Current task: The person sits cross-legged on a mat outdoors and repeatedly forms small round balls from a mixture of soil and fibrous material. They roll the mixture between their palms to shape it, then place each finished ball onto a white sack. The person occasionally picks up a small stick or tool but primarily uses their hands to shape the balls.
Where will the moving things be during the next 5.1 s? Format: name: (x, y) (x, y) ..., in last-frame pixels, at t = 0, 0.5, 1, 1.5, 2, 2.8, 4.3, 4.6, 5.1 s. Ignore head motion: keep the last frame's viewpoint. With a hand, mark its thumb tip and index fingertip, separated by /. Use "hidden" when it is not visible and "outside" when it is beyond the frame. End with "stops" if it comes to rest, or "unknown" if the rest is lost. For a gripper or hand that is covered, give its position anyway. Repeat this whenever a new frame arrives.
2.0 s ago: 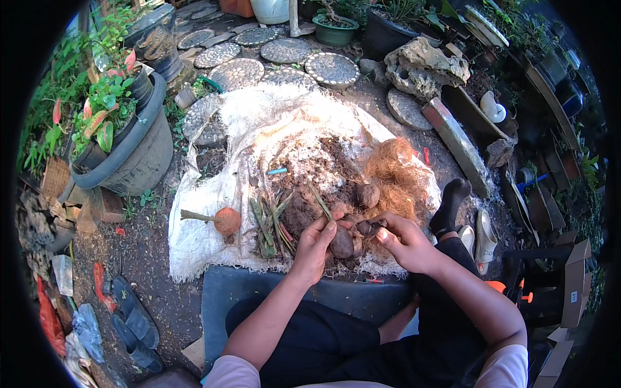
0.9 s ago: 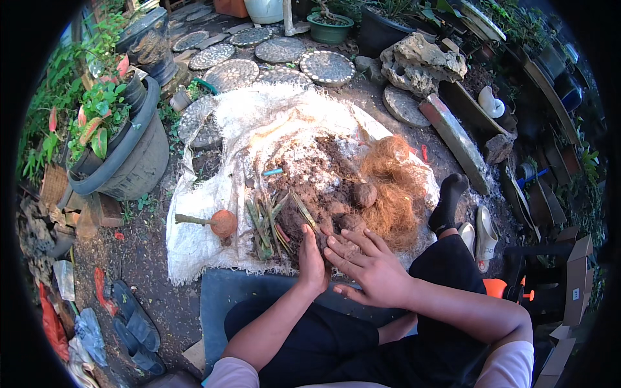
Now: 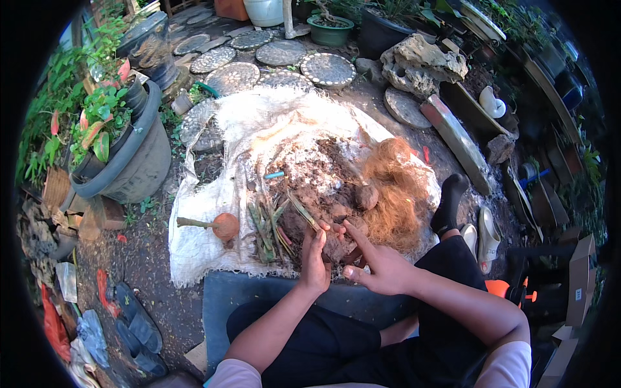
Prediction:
soil ball with green plant stem: (335, 248) (355, 257) (356, 258) (354, 257) (342, 252) (327, 247) (341, 250) (339, 252) (342, 255)
left hand: (316, 231)/(328, 224) (333, 258)/(356, 223) (333, 258)/(357, 232) (330, 254)/(354, 221) (319, 234)/(346, 224) (304, 225)/(330, 228) (345, 240)/(351, 232) (326, 229)/(348, 234) (325, 233)/(350, 233)
right hand: (346, 268)/(352, 223) (353, 268)/(345, 241) (360, 265)/(349, 245) (358, 260)/(345, 239) (353, 268)/(342, 235) (343, 272)/(324, 237) (351, 265)/(337, 229) (350, 265)/(337, 233) (349, 266)/(340, 244)

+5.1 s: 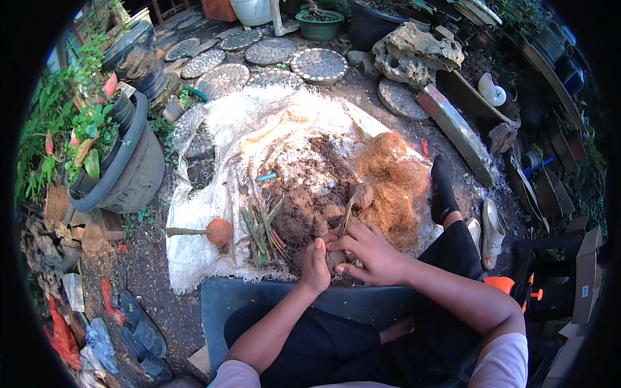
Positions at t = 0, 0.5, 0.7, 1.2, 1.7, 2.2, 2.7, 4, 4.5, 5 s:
soil ball with green plant stem: (335, 259) (312, 245) (290, 239) (262, 237) (257, 230) (257, 215) (254, 227) (264, 225) stops
left hand: (316, 237)/(343, 234) (303, 226)/(317, 222) (272, 217)/(291, 215) (241, 216)/(253, 213) (239, 208)/(246, 190) (238, 204)/(238, 186) (239, 208)/(241, 198) (241, 201)/(248, 196) (243, 201)/(251, 197) (242, 202)/(254, 198)
right hand: (342, 270)/(332, 247) (358, 238)/(347, 209) (363, 237)/(350, 211) (364, 239)/(352, 216) (362, 257)/(349, 235) (369, 265)/(356, 243) (340, 213)/(333, 197) (304, 216)/(304, 194) (304, 213)/(302, 203) (324, 196)/(324, 192)

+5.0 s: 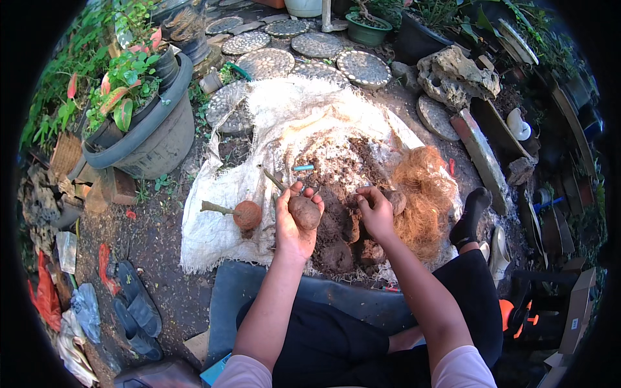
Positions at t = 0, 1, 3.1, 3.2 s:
soil ball with green plant stem: (304, 211) (335, 234) (317, 227) (314, 225)
left hand: (284, 188)/(297, 186) (299, 205)/(334, 212) (278, 210)/(314, 216) (277, 209)/(312, 215)
right hand: (360, 197)/(360, 193) (342, 231)/(344, 204) (348, 241)/(350, 215) (362, 236)/(363, 213)

